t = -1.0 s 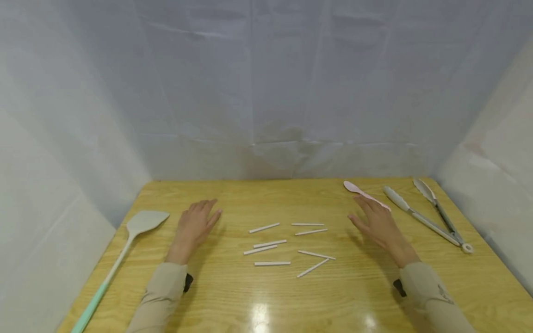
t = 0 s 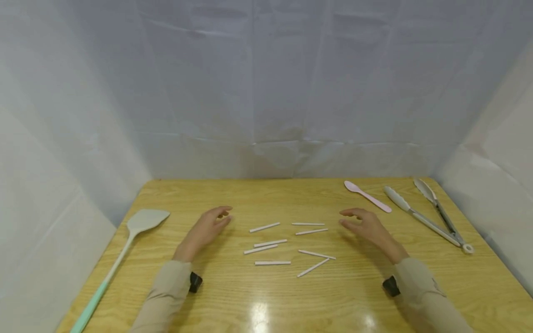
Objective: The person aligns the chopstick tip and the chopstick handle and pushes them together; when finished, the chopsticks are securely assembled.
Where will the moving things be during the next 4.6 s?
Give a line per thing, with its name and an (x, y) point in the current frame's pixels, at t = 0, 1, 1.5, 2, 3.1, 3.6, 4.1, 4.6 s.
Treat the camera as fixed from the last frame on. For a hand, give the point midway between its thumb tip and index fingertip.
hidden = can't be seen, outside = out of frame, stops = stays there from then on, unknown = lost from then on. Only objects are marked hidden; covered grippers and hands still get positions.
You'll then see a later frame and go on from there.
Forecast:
left hand: (226, 211) (241, 218) (246, 220) (251, 222) (256, 227) (255, 226) (256, 224) (257, 220)
right hand: (331, 216) (316, 221) (310, 221) (303, 221) (302, 222) (302, 222) (301, 222) (297, 216)

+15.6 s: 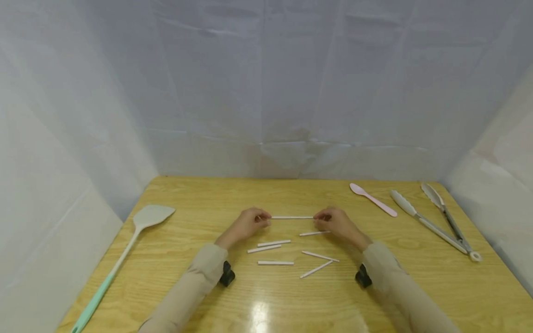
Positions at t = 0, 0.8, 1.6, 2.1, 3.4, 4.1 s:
white chopstick handle: (275, 242) (275, 242) (274, 239) (275, 229) (276, 223) (275, 222)
white chopstick tip: (316, 233) (314, 233) (314, 232) (312, 224) (308, 223) (306, 222)
left hand: (264, 218) (264, 238) (264, 237) (266, 229) (266, 222) (264, 221)
right hand: (307, 219) (309, 229) (309, 230) (307, 223) (303, 222) (302, 221)

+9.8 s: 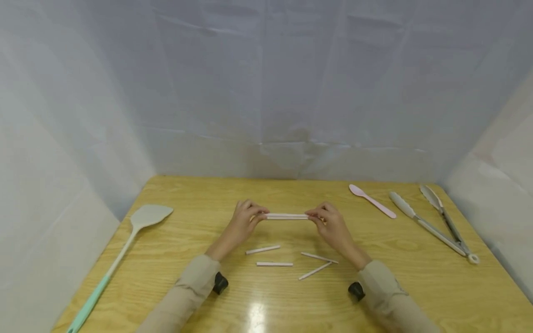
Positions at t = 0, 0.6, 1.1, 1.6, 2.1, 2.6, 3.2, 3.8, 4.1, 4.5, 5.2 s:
white chopstick handle: (272, 215) (272, 219) (273, 224) stops
left hand: (261, 214) (262, 217) (263, 223) (261, 224) (260, 224) (258, 222) (258, 223) (259, 221) (260, 221) (257, 221) (255, 236)
right hand: (299, 215) (302, 218) (304, 222) (303, 224) (302, 223) (302, 222) (302, 220) (302, 220) (301, 220) (301, 220) (305, 236)

